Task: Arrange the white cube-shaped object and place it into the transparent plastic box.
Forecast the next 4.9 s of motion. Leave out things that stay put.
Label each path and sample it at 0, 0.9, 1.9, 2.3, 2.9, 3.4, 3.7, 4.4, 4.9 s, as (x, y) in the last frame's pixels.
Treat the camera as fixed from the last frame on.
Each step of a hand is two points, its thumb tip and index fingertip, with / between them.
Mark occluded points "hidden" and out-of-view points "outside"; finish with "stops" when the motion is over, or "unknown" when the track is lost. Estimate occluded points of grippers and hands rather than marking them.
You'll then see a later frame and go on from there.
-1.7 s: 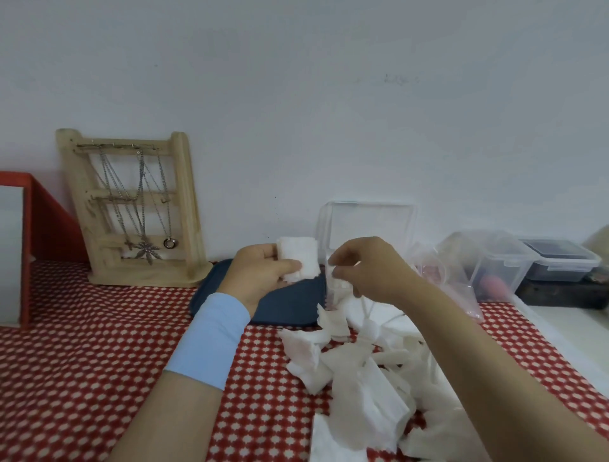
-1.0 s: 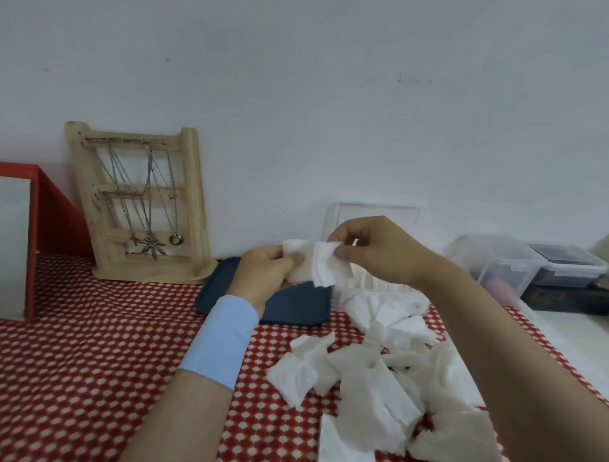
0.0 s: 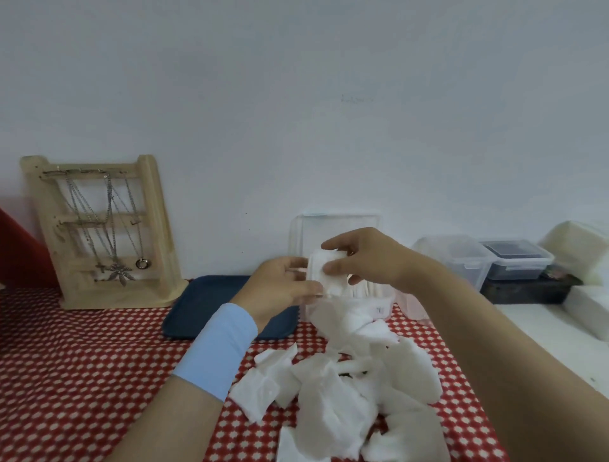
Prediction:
stack of white cotton pads: (326, 271) (382, 242) (366, 268) (359, 278) hidden hidden hidden hidden hidden
stack of white cotton pads: hidden hidden hidden hidden hidden hidden (336, 308) (356, 293) (328, 289)
pinkish clear plastic bag: (412, 303) (419, 283) (412, 283) stops
left hand: (323, 287)/(319, 266) (377, 273)/(366, 275) (352, 277)/(351, 273) (359, 280)/(356, 263) (345, 282)/(333, 259) (345, 281)/(340, 253) (325, 278)/(328, 274) (352, 293)/(351, 288) (322, 290)/(324, 284)
right hand: (325, 267)/(321, 252) (387, 242)/(384, 251) (382, 265)/(387, 263) (365, 261)/(382, 272) (361, 274)/(378, 261) (350, 275)/(349, 261) (356, 291)/(346, 292) (361, 287)/(360, 292) (330, 280)/(333, 290)

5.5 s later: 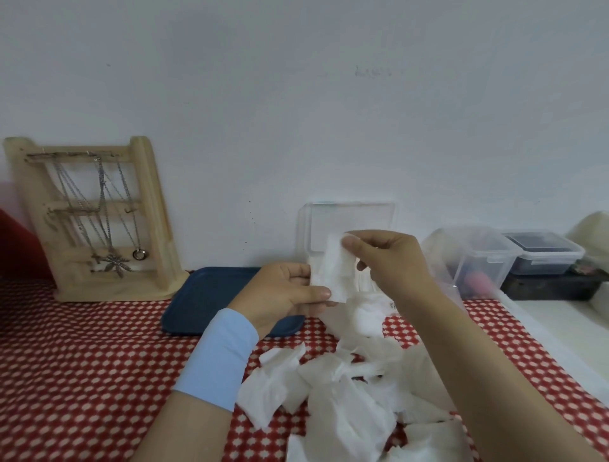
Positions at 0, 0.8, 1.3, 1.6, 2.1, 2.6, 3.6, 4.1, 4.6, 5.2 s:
stack of white cotton pads: (334, 271) (331, 278) (325, 270) (325, 269) (325, 259) (316, 262) (318, 273) (315, 277) (299, 268) (298, 262)
white cotton pad: hidden hidden hidden hidden hidden (364, 315) (364, 315) (358, 326) (333, 289) (325, 283)
left hand: (331, 294)/(331, 278) (327, 271)/(332, 273) (326, 275)/(328, 265) (316, 260)/(326, 263) (324, 274)/(332, 263) (318, 276)/(323, 264) (319, 281)/(319, 272) (314, 277)/(316, 276) (296, 265)/(302, 265) (310, 282)/(310, 266)
right hand: (348, 239)/(343, 236) (331, 262)/(333, 249) (328, 264)/(345, 273) (336, 261)/(343, 271) (346, 254)/(339, 257) (360, 243)/(361, 246) (366, 283)/(356, 278) (367, 304)/(359, 307) (327, 289)/(321, 264) (335, 279)/(337, 279)

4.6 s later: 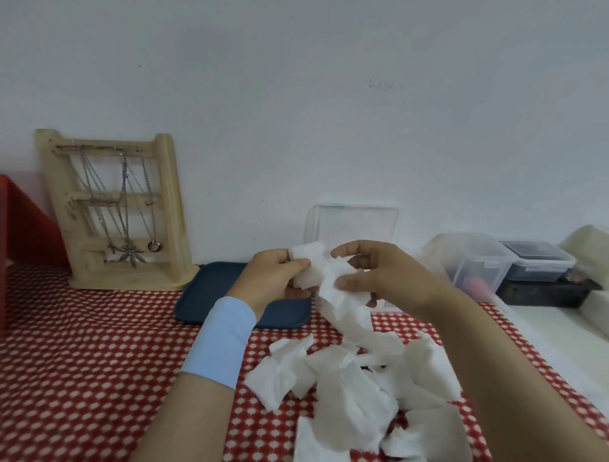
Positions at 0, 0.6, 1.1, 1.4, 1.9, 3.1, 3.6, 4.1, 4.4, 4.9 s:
stack of white cotton pads: (309, 264) (308, 259) (324, 268) (336, 281) (328, 274) (335, 265) (324, 269) (336, 280) (333, 278) (273, 283)
white cotton pad: (343, 284) (334, 278) (348, 272) (346, 293) (331, 280) hidden hidden hidden hidden hidden
left hand: (307, 261)/(312, 262) (320, 277)/(320, 263) (336, 283)/(339, 275) (337, 294)/(345, 280) (320, 259)/(328, 266) (326, 253)/(336, 260) (323, 283)/(329, 272) (329, 281)/(338, 282) (334, 276)/(335, 279) (273, 296)/(274, 280)
right hand: (337, 284)/(331, 261) (343, 275)/(345, 275) (350, 259)/(345, 262) (340, 268)/(345, 269) (331, 281)/(346, 248) (341, 255)/(351, 262) (368, 227)/(366, 231) (335, 271)/(345, 267) (332, 268)/(339, 250) (296, 270)/(296, 272)

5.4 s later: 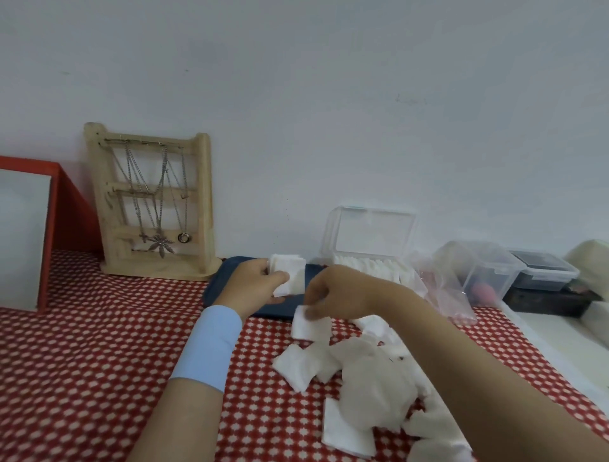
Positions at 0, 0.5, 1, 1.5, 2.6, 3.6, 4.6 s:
stack of white cotton pads: (287, 274) (315, 268) (313, 269) (273, 274) (314, 276) (286, 274) (334, 279)
white cotton pad: (311, 325) (322, 264) (315, 267) hidden hidden hidden hidden
white cotton pad: (297, 367) (297, 367) (297, 367) (297, 365) (318, 274) hidden hidden
white cotton pad: (325, 362) (325, 362) (325, 362) (325, 362) (325, 362) (307, 308) (339, 280)
left hand: (284, 276)/(288, 271) (306, 261)/(312, 264) (300, 252)/(312, 263) (274, 286)/(271, 275) (303, 268)/(311, 271) (284, 271)/(287, 270) (335, 292)/(335, 274)
right hand: (305, 312)/(304, 309) (325, 261)/(331, 261) (314, 262)/(323, 252) (297, 345)/(307, 334) (313, 268)/(322, 262) (308, 298)/(311, 296) (336, 275)/(335, 239)

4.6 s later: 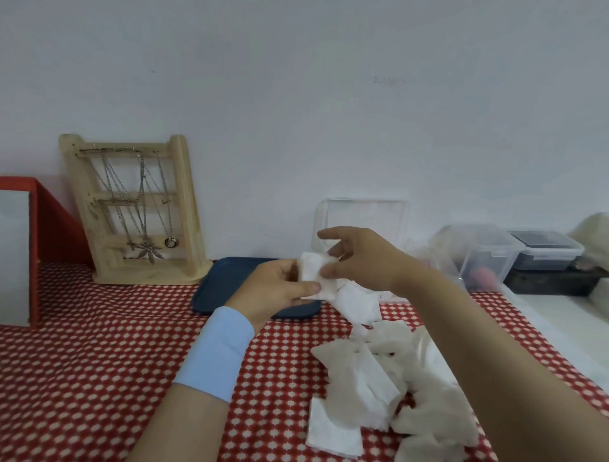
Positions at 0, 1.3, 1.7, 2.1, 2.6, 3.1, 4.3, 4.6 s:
stack of white cotton pads: (319, 275) (344, 263) (336, 263) (335, 272) (343, 268) hidden hidden hidden
stack of white cotton pads: (357, 303) (357, 303) (357, 303) (357, 303) (357, 303) (351, 302) (335, 282) (335, 292)
left hand: (319, 288)/(320, 270) (320, 256)/(333, 249) (321, 262)/(333, 250) (320, 259)/(330, 251) (334, 275)/(338, 252) (336, 302)/(330, 315) (327, 276)/(327, 273) (328, 270)/(334, 272)
right hand: (319, 271)/(318, 233) (350, 263)/(358, 262) (350, 277)/(357, 263) (345, 251)/(344, 269) (358, 254)/(365, 261) (371, 303)/(373, 304) (348, 261)/(343, 244) (335, 281)/(330, 263)

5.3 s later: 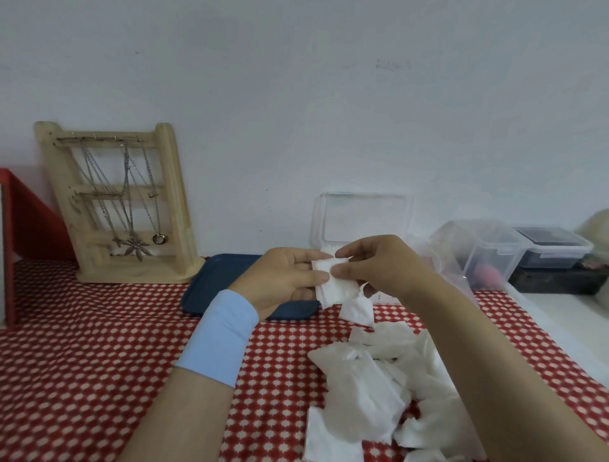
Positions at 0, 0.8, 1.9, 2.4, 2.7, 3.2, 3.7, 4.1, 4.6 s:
stack of white cotton pads: (335, 281) (334, 270) (309, 275) (311, 278) (316, 282) (328, 284) (326, 271) (328, 254) (304, 264)
white cotton pad: (357, 311) (357, 311) (340, 301) (332, 269) (337, 263) (334, 279) (330, 269) (332, 251) (345, 257)
left hand: (327, 275)/(333, 260) (321, 261)/(332, 259) (304, 271)/(304, 271) (312, 269)/(314, 272) (312, 275)/(314, 275) (319, 268)/(328, 276) (318, 257)/(325, 260) (312, 245)/(322, 251) (300, 255)/(301, 255)
right hand: (333, 268)/(336, 258) (335, 256)/(349, 263) (361, 301)/(364, 304) (350, 261)/(336, 274) (343, 266)/(349, 266) (329, 281)/(338, 278) (327, 271)/(332, 269) (331, 274)/(330, 268) (359, 260)/(349, 258)

